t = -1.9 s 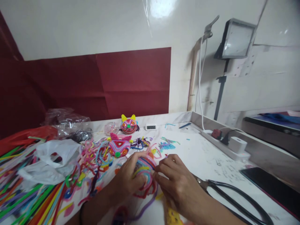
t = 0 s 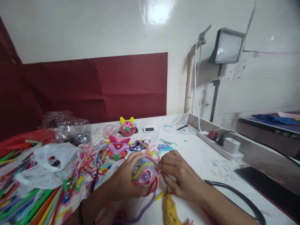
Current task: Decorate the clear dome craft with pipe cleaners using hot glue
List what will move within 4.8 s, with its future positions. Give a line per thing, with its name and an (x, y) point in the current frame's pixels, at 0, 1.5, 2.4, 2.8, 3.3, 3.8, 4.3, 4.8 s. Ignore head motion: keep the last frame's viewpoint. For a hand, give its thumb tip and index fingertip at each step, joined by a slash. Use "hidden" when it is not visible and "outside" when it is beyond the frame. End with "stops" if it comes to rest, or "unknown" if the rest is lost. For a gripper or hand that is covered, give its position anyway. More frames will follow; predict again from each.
left hand: (144, 192)/(148, 159) (149, 191)/(146, 152) (149, 186)/(148, 156) (150, 193)/(144, 149) (147, 181)/(147, 154) (141, 162)/(146, 155) (141, 167)/(146, 155) (141, 166)/(144, 155)
right hand: (164, 173)/(155, 174) (158, 167)/(157, 165) (165, 170)/(153, 171) (162, 170)/(156, 173) (164, 168)/(158, 169) (165, 170)/(160, 171) (164, 170)/(159, 173) (165, 170)/(161, 175)

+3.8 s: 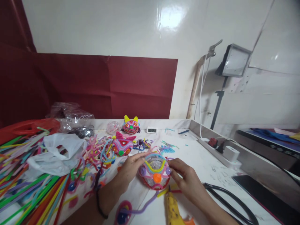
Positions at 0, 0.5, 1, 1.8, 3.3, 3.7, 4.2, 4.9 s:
right hand: (169, 168)/(164, 169) (169, 168)/(163, 171) (170, 168)/(165, 173) (173, 170)/(163, 164) (170, 168)/(162, 165) (170, 168)/(163, 166) (172, 170)/(165, 172) (174, 172)/(165, 174)

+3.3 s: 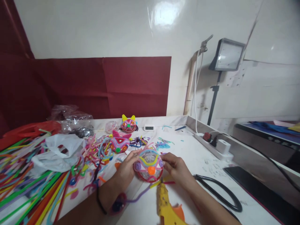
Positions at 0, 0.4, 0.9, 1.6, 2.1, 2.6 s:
right hand: (162, 162)/(155, 160) (162, 163)/(156, 161) (163, 164)/(157, 166) stops

